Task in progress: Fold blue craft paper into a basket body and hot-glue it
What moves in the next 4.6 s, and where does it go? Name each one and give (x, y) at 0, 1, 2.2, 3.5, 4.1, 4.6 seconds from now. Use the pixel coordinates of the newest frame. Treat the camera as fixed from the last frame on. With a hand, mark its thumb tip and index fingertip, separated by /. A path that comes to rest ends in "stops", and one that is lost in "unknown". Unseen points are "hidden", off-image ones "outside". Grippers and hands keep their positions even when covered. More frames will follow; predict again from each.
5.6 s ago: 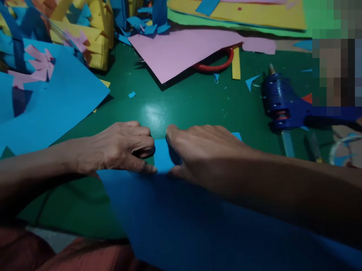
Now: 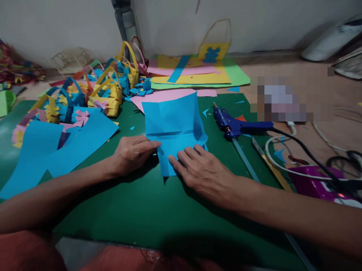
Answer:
creased blue paper sheet: (177, 134) (179, 134) (179, 133) (183, 130) (187, 136) (187, 135)
left hand: (156, 147)/(159, 146) (154, 146)/(166, 142) (153, 137)/(160, 127) (163, 130)/(170, 128) (170, 142)/(175, 142) (165, 168)/(172, 165)
right hand: (184, 166)/(174, 160) (181, 174)/(170, 165) (184, 166)/(172, 164) (182, 159)/(173, 156) (196, 166)/(200, 174) (186, 177)/(186, 175)

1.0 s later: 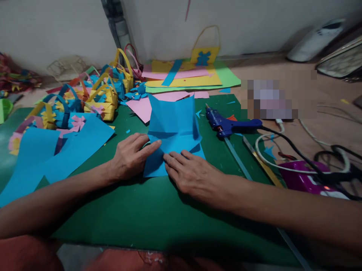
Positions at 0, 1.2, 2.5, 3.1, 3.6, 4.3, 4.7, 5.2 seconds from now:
creased blue paper sheet: (173, 135) (172, 134) (176, 131) (180, 136) (180, 136) (177, 138) (176, 138) (176, 141)
left hand: (148, 148)/(160, 143) (147, 139)/(154, 130) (157, 132)/(163, 130) (164, 143)/(170, 143) (160, 169)/(168, 166) (159, 187)/(171, 181) (160, 191)/(162, 183) (163, 184)/(165, 172)
right hand: (176, 174)/(166, 166) (179, 167)/(167, 165) (176, 160)/(168, 157) (189, 165)/(194, 173) (180, 176)/(181, 174) (179, 135)/(180, 135) (176, 144)/(171, 139) (169, 149)/(177, 151)

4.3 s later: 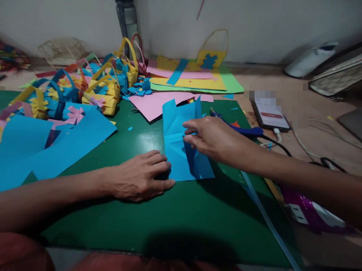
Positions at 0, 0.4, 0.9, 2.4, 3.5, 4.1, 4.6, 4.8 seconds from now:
left hand: (163, 190)/(174, 183) (164, 194)/(165, 186) (167, 187)/(168, 174) (165, 186)/(165, 170) (165, 184)/(164, 166) (165, 184)/(163, 171) (166, 185)/(162, 171) (167, 181)/(162, 171)
right hand: (186, 137)/(186, 137) (182, 146)/(176, 141) (175, 151)/(185, 154) (167, 147)/(178, 145) (166, 147)/(177, 145) (167, 147)/(177, 147) (182, 170)/(172, 152) (179, 195)/(170, 181)

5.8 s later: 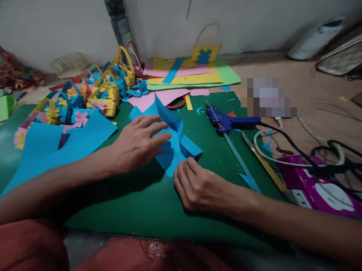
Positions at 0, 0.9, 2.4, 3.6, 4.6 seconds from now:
creased blue paper sheet: (171, 137) (163, 133) (163, 133) (160, 134) (166, 136)
left hand: (164, 148)/(168, 140) (160, 144)/(161, 145) (165, 152)/(159, 158) (158, 172)/(155, 164) (147, 163)/(148, 156)
right hand: (180, 179)/(181, 174) (174, 165)/(167, 158) (180, 162)/(175, 160) (179, 165)/(172, 162) (167, 163)/(171, 165)

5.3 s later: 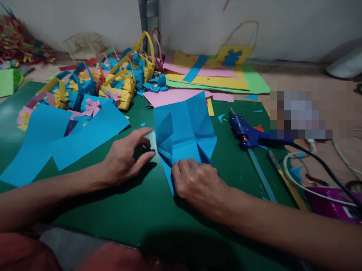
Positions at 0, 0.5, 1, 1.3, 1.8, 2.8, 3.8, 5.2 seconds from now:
creased blue paper sheet: (183, 142) (183, 142) (182, 142) (180, 143) (187, 141) (185, 140) (186, 139) (190, 141)
left hand: (153, 153)/(156, 135) (162, 155)/(170, 154) (152, 164)/(163, 163) (154, 166)/(162, 165) (157, 171)/(166, 164) (163, 170)/(160, 162) (170, 191)/(165, 167) (168, 185)/(162, 159)
right hand: (187, 171)/(182, 177) (182, 174)/(177, 173) (185, 176)/(181, 178) (185, 177)/(180, 177) (182, 166)/(178, 170) (177, 156)/(182, 159) (165, 145)/(182, 148) (170, 153)/(190, 163)

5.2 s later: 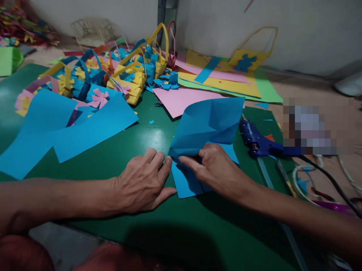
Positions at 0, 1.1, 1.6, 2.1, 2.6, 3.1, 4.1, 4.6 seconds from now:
creased blue paper sheet: (204, 145) (199, 144) (200, 146) (198, 147) (200, 148) (202, 149) (192, 146) (182, 136)
left hand: (175, 188)/(170, 160) (175, 187)/(166, 163) (176, 187)/(166, 164) (174, 178)/(169, 162) (173, 175)/(168, 162) (170, 167)/(166, 160) (175, 195)/(169, 178) (164, 164)/(175, 163)
right hand: (181, 156)/(203, 168) (186, 164)/(191, 171) (184, 172)/(182, 169) (194, 174)/(187, 173) (191, 175)/(188, 178) (186, 181)/(182, 180) (188, 169)/(186, 173) (185, 164)/(181, 162)

